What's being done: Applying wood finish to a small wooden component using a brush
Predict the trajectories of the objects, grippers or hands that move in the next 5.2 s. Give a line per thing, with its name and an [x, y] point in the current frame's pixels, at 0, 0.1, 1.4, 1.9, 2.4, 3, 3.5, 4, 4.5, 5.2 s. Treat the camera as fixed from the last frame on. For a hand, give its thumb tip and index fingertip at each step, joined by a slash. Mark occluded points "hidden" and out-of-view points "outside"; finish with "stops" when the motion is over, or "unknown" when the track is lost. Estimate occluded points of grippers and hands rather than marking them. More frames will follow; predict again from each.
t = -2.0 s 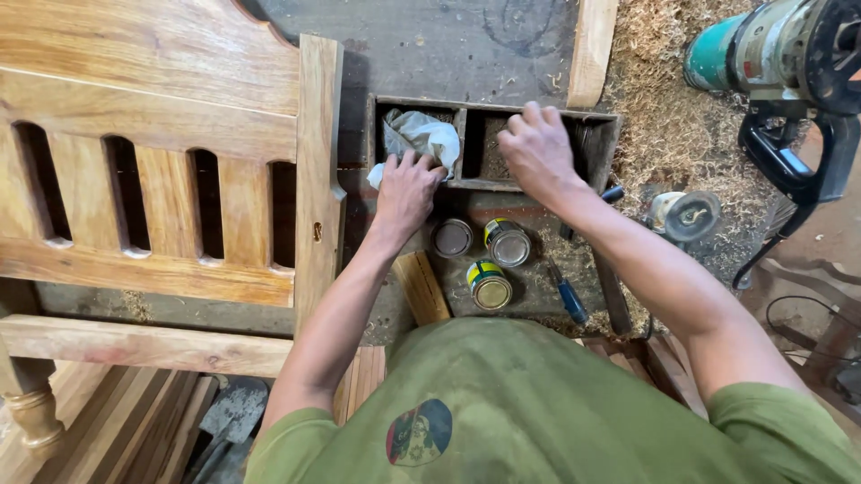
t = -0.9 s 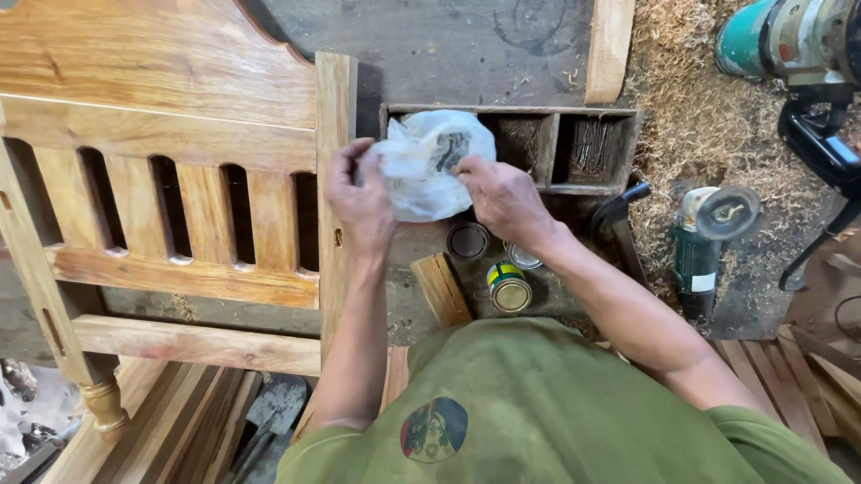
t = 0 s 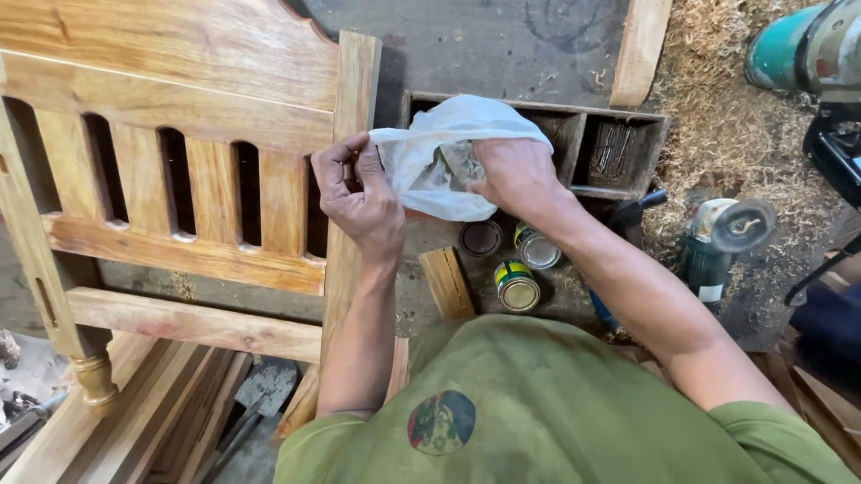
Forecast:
white plastic bag: [452, 156] [455, 155] [467, 124] [462, 139] stops
slatted wooden headboard: [175, 181] [175, 181] [175, 181] [175, 181] [175, 181] [184, 199] [199, 179] [191, 185] [184, 189] [149, 190]
left hand: [365, 141]/[365, 138] [360, 143]/[360, 138] [454, 122]/[437, 112] [439, 309]/[422, 285] [398, 390]/[385, 381] [332, 419]/[309, 410] [322, 428]/[325, 424] [322, 411]/[308, 400] [319, 404]/[316, 402] [320, 357]/[289, 345]
right hand: [468, 181]/[488, 164] [472, 186]/[489, 166] [570, 286]/[566, 273] [541, 290]/[555, 253] [468, 403]/[465, 393] [388, 388]/[397, 384] [359, 265]/[383, 237] [338, 287]/[348, 256] [326, 298]/[341, 248] [418, 328]/[415, 297]

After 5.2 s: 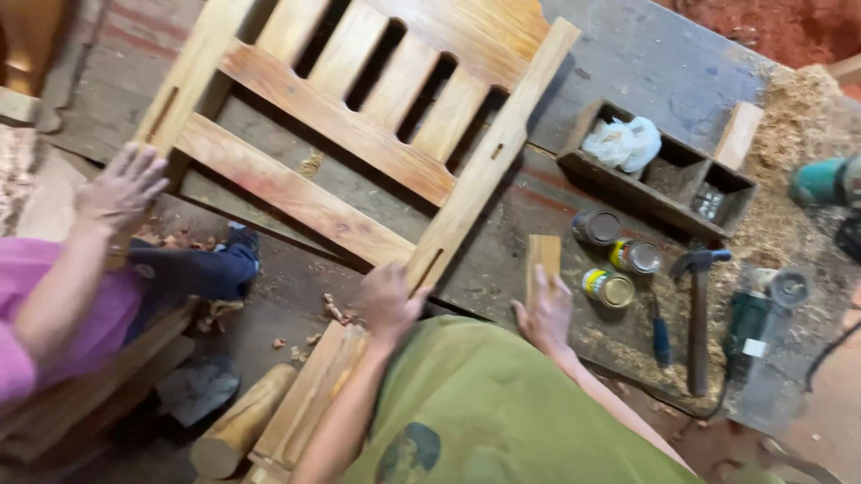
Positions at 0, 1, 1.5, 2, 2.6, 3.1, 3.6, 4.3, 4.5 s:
wooden compartment box: [655, 172] [655, 172] [663, 175] [663, 102] [681, 132] stops
slatted wooden headboard: [370, 81] [383, 98] [383, 98] [383, 98] [383, 98] [383, 98] [383, 98] [375, 89] [372, 88]
left hand: [432, 286]/[405, 265] [563, 234]/[561, 221] [742, 207]/[782, 180] [553, 214]/[559, 198] [491, 310]/[481, 293] [523, 335]/[513, 316] [526, 336]/[515, 318] [480, 286]/[438, 258] [440, 282]/[401, 263]
right hand: [512, 302]/[537, 262] [630, 283]/[659, 273] [646, 213]/[653, 211] [652, 133]/[678, 136] [582, 223]/[604, 202] [571, 296]/[578, 268] [561, 303]/[563, 281] [553, 298]/[565, 282] [551, 295]/[567, 282]

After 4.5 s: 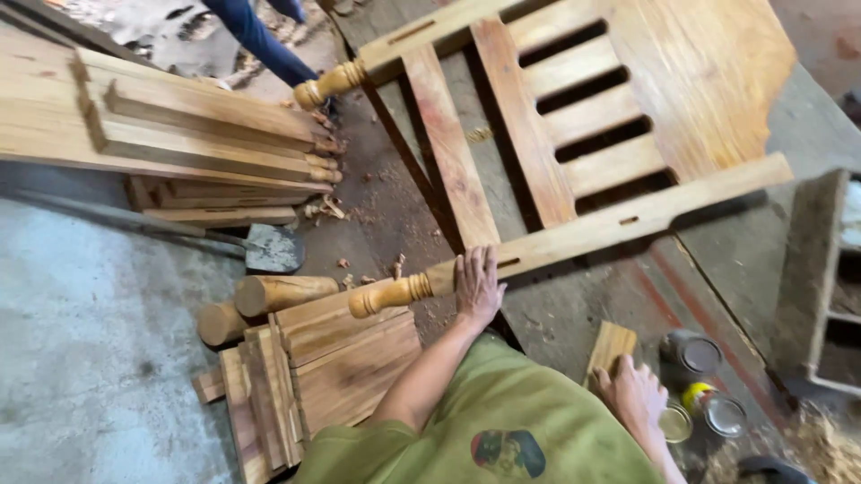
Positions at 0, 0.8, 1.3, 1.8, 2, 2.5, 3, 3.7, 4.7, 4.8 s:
slatted wooden headboard: [568, 101] [571, 114] [565, 99] [580, 87] [581, 88] [595, 89] [614, 171] stops
small flat wooden block: [609, 355] [609, 355] [614, 351] [604, 362] [606, 358] [597, 374] [597, 374] [601, 363] [599, 397] [590, 399]
left hand: [507, 285]/[490, 244] [475, 274]/[454, 248] [478, 292]/[460, 250] [474, 287]/[457, 253] [467, 289]/[454, 250] [463, 287]/[452, 246] [626, 370]/[638, 331] [624, 411]/[576, 353] [571, 385]/[599, 342] [549, 397]/[604, 349]
right hand: [595, 369]/[618, 372] [595, 339]/[663, 328] [576, 351]/[653, 350] [579, 370]/[637, 367] [592, 363]/[630, 360] [638, 417]/[688, 434] [650, 457]/[682, 465] [643, 469]/[644, 464] [627, 440]/[624, 440] [621, 441]/[620, 441]

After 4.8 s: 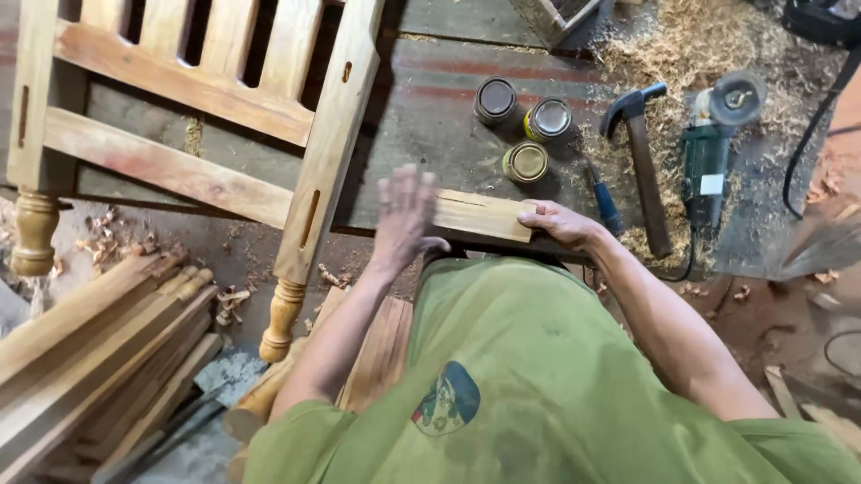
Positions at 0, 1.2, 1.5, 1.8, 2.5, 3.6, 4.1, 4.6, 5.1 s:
small flat wooden block: [476, 215] [396, 154] [496, 261] [494, 253] [505, 261] [651, 296] [631, 278] [636, 288] [524, 256]
blue-handled chisel: [604, 199] [604, 199] [604, 199] [643, 183] hidden [740, 422] [721, 405] [711, 384] [661, 237]
claw hammer: [643, 164] [643, 164] [643, 164] [643, 164] [647, 162] [740, 376] [712, 355] [701, 344] [654, 205]
left hand: [449, 248]/[433, 175] [393, 172]/[383, 145] [482, 265]/[490, 241] [480, 295]/[480, 269] [498, 293]/[499, 274] [641, 294]/[652, 279] [602, 289]/[616, 278] [606, 311]/[622, 300] [516, 278]/[537, 246]
right hand: [517, 217]/[517, 218] [543, 291]/[562, 276] [577, 209]/[609, 182] [640, 204]/[664, 192] [644, 176]/[685, 171] [719, 402]/[713, 408] [699, 389]/[699, 408] [689, 372]/[694, 377] [648, 234]/[662, 236]

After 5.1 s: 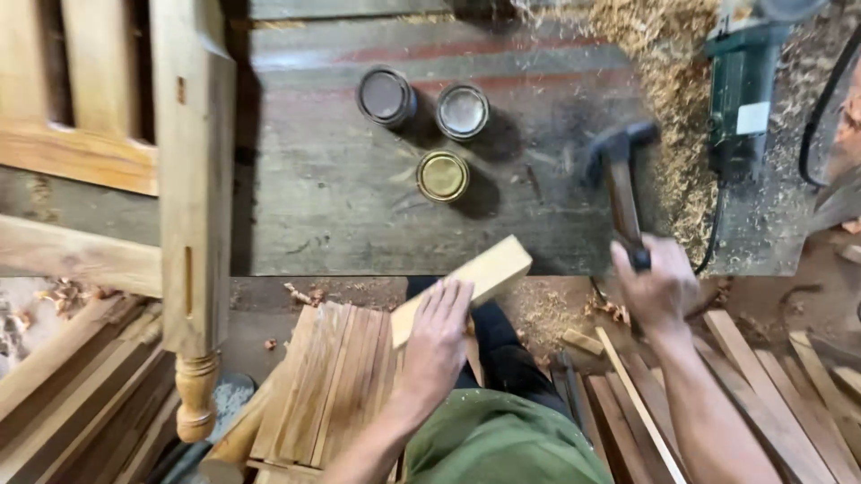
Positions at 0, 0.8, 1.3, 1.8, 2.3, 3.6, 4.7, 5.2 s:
small flat wooden block: [460, 292] [478, 248] stops
blue-handled chisel: [635, 249] [552, 224] [499, 70] [499, 5] [518, 118] hidden hidden outside
claw hammer: [624, 202] [619, 155] stops
yellow-labelled tin with silver rim: [461, 113] [461, 113] [487, 120] [474, 114] [516, 177] [309, 247] [291, 248] [314, 260]
round silver tin lid: [461, 109] [461, 109] [444, 98] [424, 85] [332, 195] stops
left hand: [448, 326]/[469, 283] outside [475, 132]/[486, 82] [464, 111]/[429, 66] [311, 185]/[325, 196] [259, 204]/[322, 205] [243, 198]/[323, 201] [288, 211]/[347, 215]
right hand: [617, 245]/[637, 245] [558, 208]/[550, 218] [481, 164]/[493, 85] [468, 146]/[469, 83] [487, 215]/[530, 146] [294, 374]/[297, 340] [255, 343]/[281, 341] [263, 346]/[282, 334]

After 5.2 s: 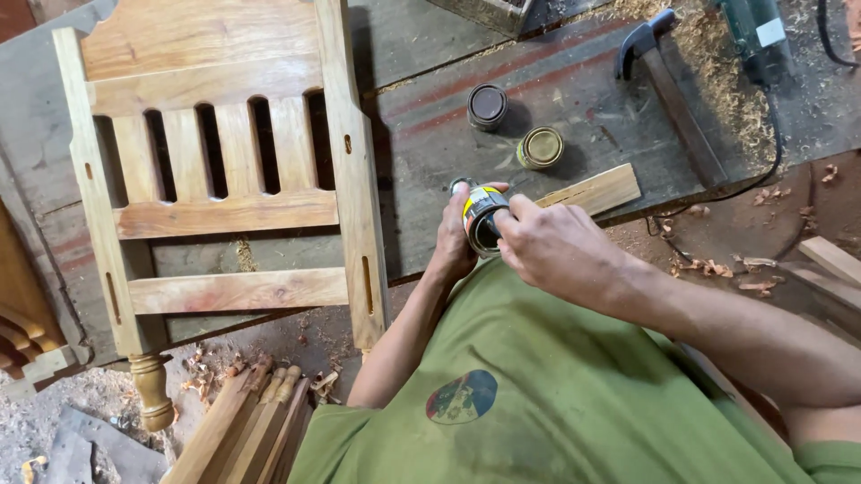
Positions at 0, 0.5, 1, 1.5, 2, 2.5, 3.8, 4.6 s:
blue-handled chisel: [498, 226] [505, 212] [517, 218] [532, 231] [539, 215] [604, 227] [645, 196] [662, 183]
yellow-labelled tin with silver rim: [484, 218] [484, 208] [489, 210] [487, 210] [457, 183] [488, 195] [575, 222] [639, 130]
left hand: [463, 186]/[499, 181] [457, 178]/[495, 171] [455, 180]/[489, 171] [442, 188]/[477, 168] [417, 174]/[448, 152] [453, 179]/[483, 185] [580, 240]/[569, 202] [640, 154]/[624, 110]
right hand: [506, 241]/[513, 233] [519, 238]/[527, 228] [526, 233]/[540, 232] [535, 219]/[530, 236] [553, 203]/[543, 227] [620, 226]/[602, 226] [656, 202]/[649, 182] [674, 196]/[664, 174]

